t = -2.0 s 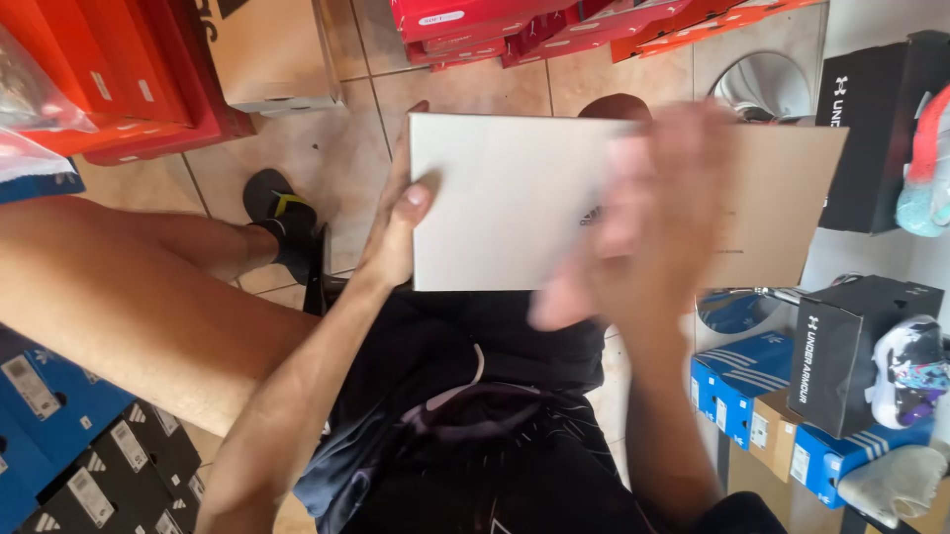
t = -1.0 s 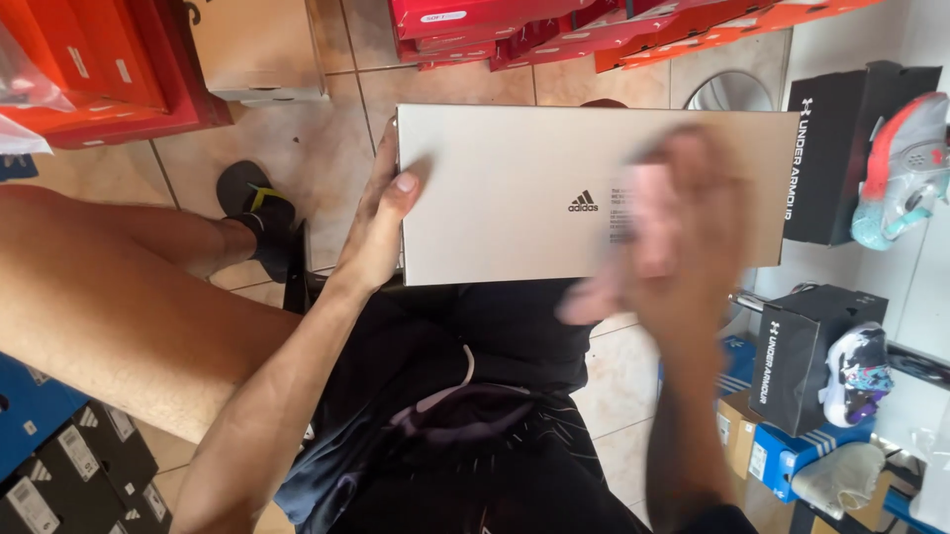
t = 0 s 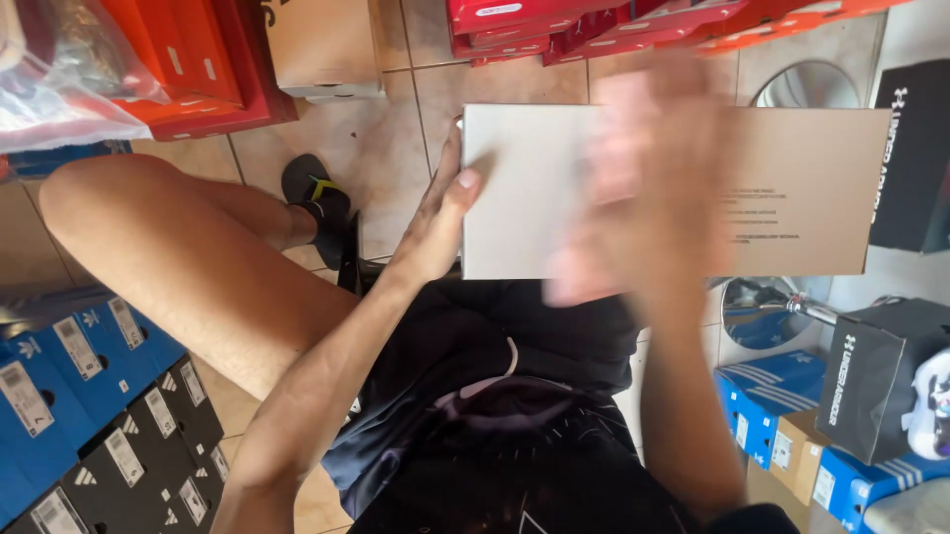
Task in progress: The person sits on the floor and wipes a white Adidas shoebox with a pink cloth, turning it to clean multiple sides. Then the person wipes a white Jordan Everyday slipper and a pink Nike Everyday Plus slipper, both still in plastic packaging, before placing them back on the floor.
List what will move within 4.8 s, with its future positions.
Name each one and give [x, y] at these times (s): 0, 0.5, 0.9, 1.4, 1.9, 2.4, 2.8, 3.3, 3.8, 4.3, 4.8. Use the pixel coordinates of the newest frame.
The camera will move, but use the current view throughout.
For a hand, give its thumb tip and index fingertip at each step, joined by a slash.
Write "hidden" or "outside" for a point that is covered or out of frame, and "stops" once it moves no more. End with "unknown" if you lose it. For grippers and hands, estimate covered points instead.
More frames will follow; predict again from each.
white Adidas shoebox: [668, 191] [650, 184] [661, 184] [658, 192] [669, 186] [693, 202] [664, 353] [650, 311] [644, 303] [613, 283] [539, 248]
pink cloth: [609, 200] [787, 192] [581, 230] [491, 244] [787, 217] [891, 225] [849, 388] [579, 434] [630, 336] [771, 332] [728, 200]
left hand: [470, 175]/[462, 127] [462, 172]/[447, 131] [451, 176]/[440, 137] [453, 169]/[473, 126] [485, 329]/[454, 100] [504, 276]/[485, 129] [490, 352]/[469, 227] [533, 388]/[463, 247] [516, 362]/[466, 254] [481, 336]/[450, 246] [429, 425]/[262, 289]
right hand: [631, 154]/[633, 123] [792, 162]/[853, 74] [581, 202]/[583, 131] [496, 250]/[477, 158] [807, 199]/[831, 130] [917, 191]/outside [889, 360]/[917, 314] [544, 430]/[573, 390] [621, 296]/[672, 272] [791, 305]/[833, 271] [753, 163]/[794, 112]

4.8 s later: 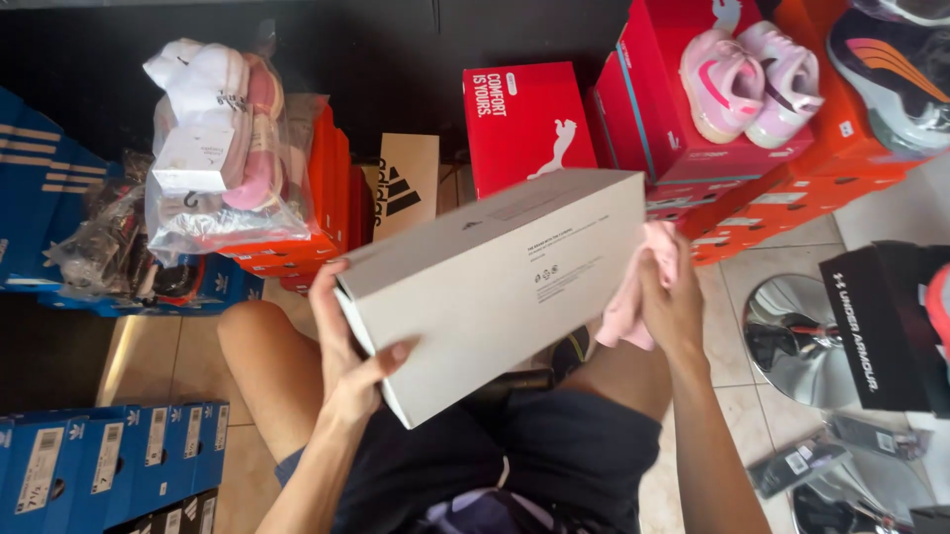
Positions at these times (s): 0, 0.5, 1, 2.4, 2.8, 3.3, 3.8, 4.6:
white Adidas shoebox: [497, 289] [452, 172] [521, 92] [559, 101] stops
white Adidas shoebox: [407, 181] [407, 181] [407, 181] [405, 188] [406, 206] [400, 205] [392, 265] [525, 324]
pink cloth: [641, 289] [555, 351] [561, 356] [542, 370] [533, 354] [521, 337] [537, 291] [659, 375]
left hand: [405, 351]/[340, 257] [463, 302]/[420, 222] [535, 188]/[589, 171] [399, 235]/[366, 264] [404, 251]/[371, 275] [387, 229]/[368, 267] [358, 332]/[353, 341] [366, 382]/[347, 326]
right hand: [644, 260]/[662, 233] [543, 316]/[544, 315] [544, 323]/[550, 319] [526, 337]/[530, 337] [516, 327]/[518, 330] [494, 314]/[504, 308] [531, 262]/[527, 247] [671, 331]/[669, 315]

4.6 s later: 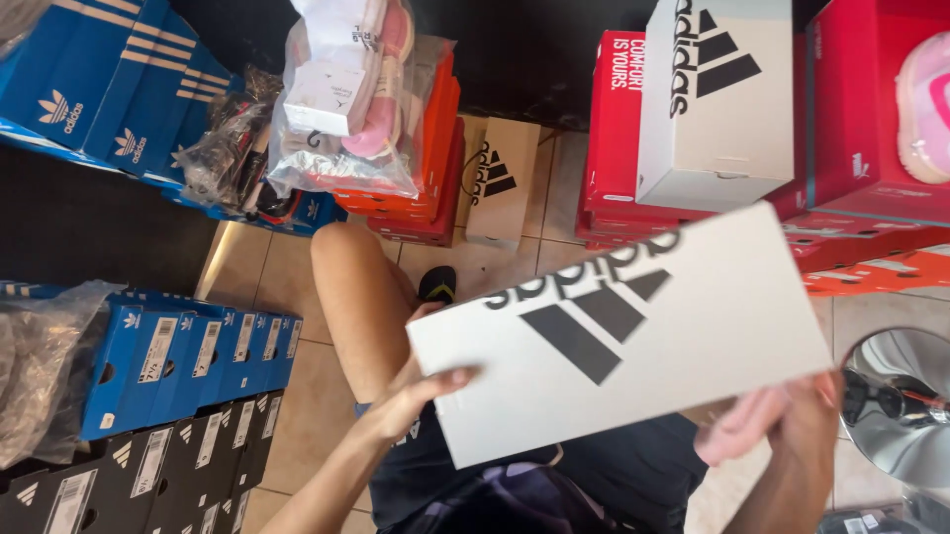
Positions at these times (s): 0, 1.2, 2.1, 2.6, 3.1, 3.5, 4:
white Adidas shoebox: [616, 338] [636, 291] [646, 294] [643, 289] [655, 284] [653, 282] [646, 291]
pink cloth: [745, 421] [531, 333] [752, 316] [667, 324] [565, 298] [722, 299] [732, 301]
left hand: [463, 380]/[443, 306] [508, 309]/[505, 247] [518, 295]/[519, 256] [512, 290]/[512, 255] [520, 290]/[518, 249] [521, 286]/[519, 250] [513, 282]/[512, 258]
right hand: [773, 380]/[776, 362] [516, 340]/[534, 274] [752, 305]/[793, 250] [661, 303]/[677, 274] [564, 304]/[546, 284] [721, 294]/[762, 251] [731, 292]/[758, 243]

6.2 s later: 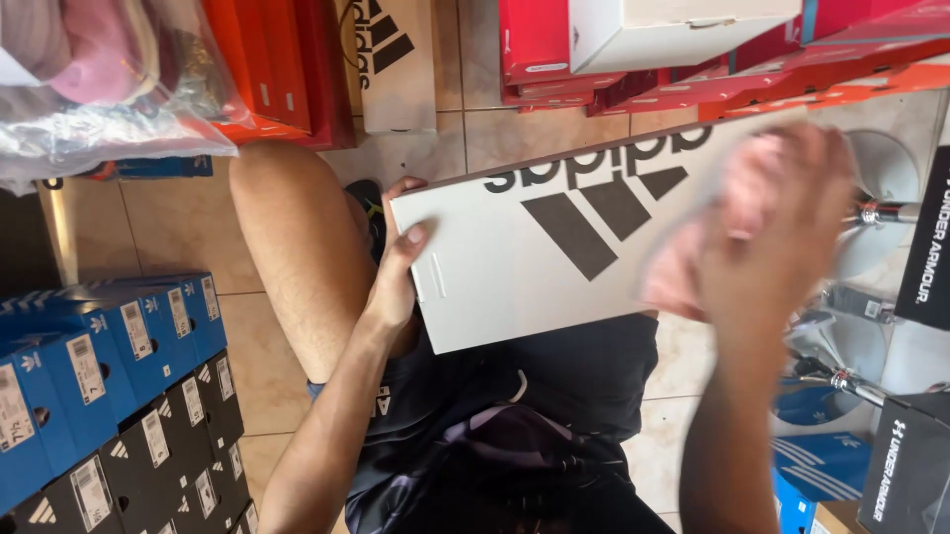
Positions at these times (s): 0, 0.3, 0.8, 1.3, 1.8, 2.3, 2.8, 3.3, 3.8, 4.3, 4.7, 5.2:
white Adidas shoebox: [601, 230] [596, 229] [655, 263] [666, 272] [675, 272] [687, 283] [687, 275] [680, 264] [682, 269] [679, 275] [668, 276] [709, 265]
pink cloth: [720, 223] [484, 298] [853, 336] [817, 297] [552, 330] [667, 273] [816, 282] [523, 311] [658, 252] [828, 302] [841, 320] [879, 348]
left hand: [419, 232]/[420, 191] [414, 245]/[412, 189] [484, 370]/[457, 256] [518, 394]/[468, 215] [518, 378]/[447, 213] [535, 382]/[480, 210] [521, 370]/[479, 196] [515, 370]/[463, 202] [519, 360]/[471, 194] [521, 364]/[463, 190] [448, 322]/[472, 207] [501, 345]/[448, 185]
right hand: [730, 200]/[804, 126] [471, 306]/[462, 243] [867, 277]/[891, 275] [853, 263]/[854, 227] [549, 319]/[541, 246] [653, 244]/[690, 181] [801, 254]/[846, 184] [530, 312]/[512, 245] [647, 223]/[680, 161] [829, 269]/[864, 219] [826, 297]/[867, 255] [918, 325]/outside

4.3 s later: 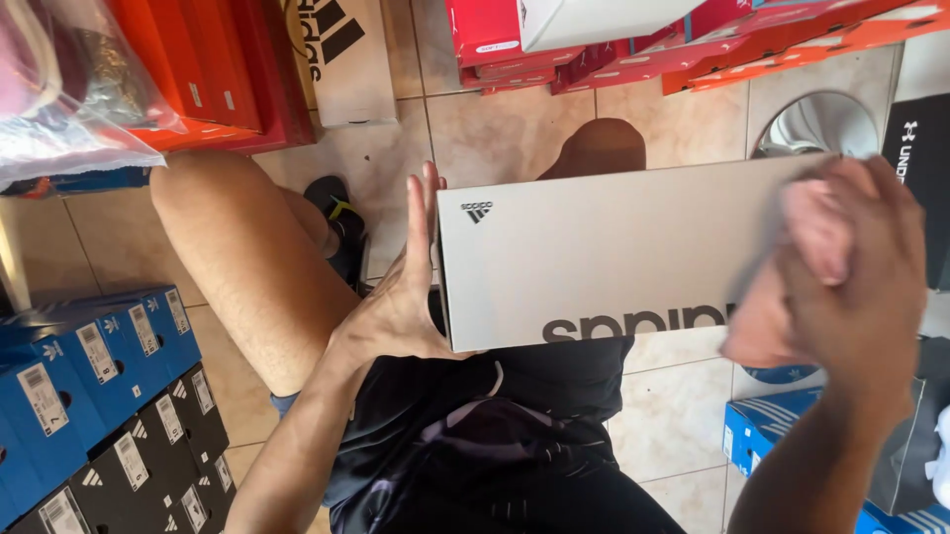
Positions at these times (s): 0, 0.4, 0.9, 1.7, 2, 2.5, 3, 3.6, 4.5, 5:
white Adidas shoebox: [641, 255] [633, 256] [670, 243] [642, 271] [642, 273] [640, 276] [640, 277] [643, 285] [639, 280] [640, 275]
pink cloth: [790, 270] [805, 286] [841, 313] [907, 310] [670, 306] [698, 337] [697, 320] [705, 331] [657, 339] [721, 311]
left hand: [491, 358]/[413, 183] [413, 321]/[429, 199] [468, 340]/[396, 179] [484, 348]/[470, 249] [481, 344]/[473, 263] [486, 351]/[481, 265] [493, 360]/[483, 269] stops
right hand: [790, 237]/[820, 184] [790, 264]/[827, 219] [877, 287]/[938, 224] [872, 292]/[848, 298] [659, 286]/[661, 236] [682, 312]/[692, 284] [671, 298]/[667, 284] [675, 304]/[687, 288] [627, 313]/[645, 294] [683, 294]/[697, 273]

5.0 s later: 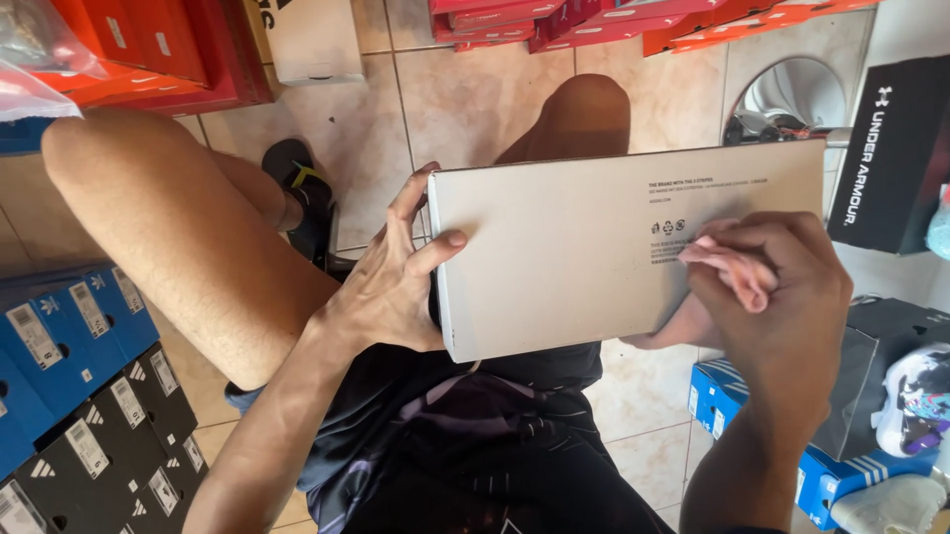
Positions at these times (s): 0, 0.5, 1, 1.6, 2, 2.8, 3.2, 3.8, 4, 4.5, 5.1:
pink cloth: [712, 285] [597, 329] [667, 312] [698, 279] [649, 316] [756, 264] [669, 306] [650, 317] [647, 321] [651, 317] [623, 325]
left hand: [471, 338]/[467, 236] [471, 333]/[463, 235] [461, 324]/[459, 237] [471, 329]/[459, 235] [470, 333]/[465, 235] [471, 331]/[472, 241] [478, 322]/[468, 236] [476, 326]/[475, 233] [472, 326]/[473, 232] [475, 346]/[466, 208] [477, 347]/[470, 212]
right hand: [674, 267]/[690, 245] [587, 304]/[593, 294] [636, 282]/[657, 259] [670, 253]/[679, 234] [630, 280]/[650, 263] [767, 239]/[794, 191] [639, 284]/[660, 262] [638, 287]/[647, 266] [641, 291]/[638, 282] [634, 299]/[644, 281] [622, 296]/[624, 276]

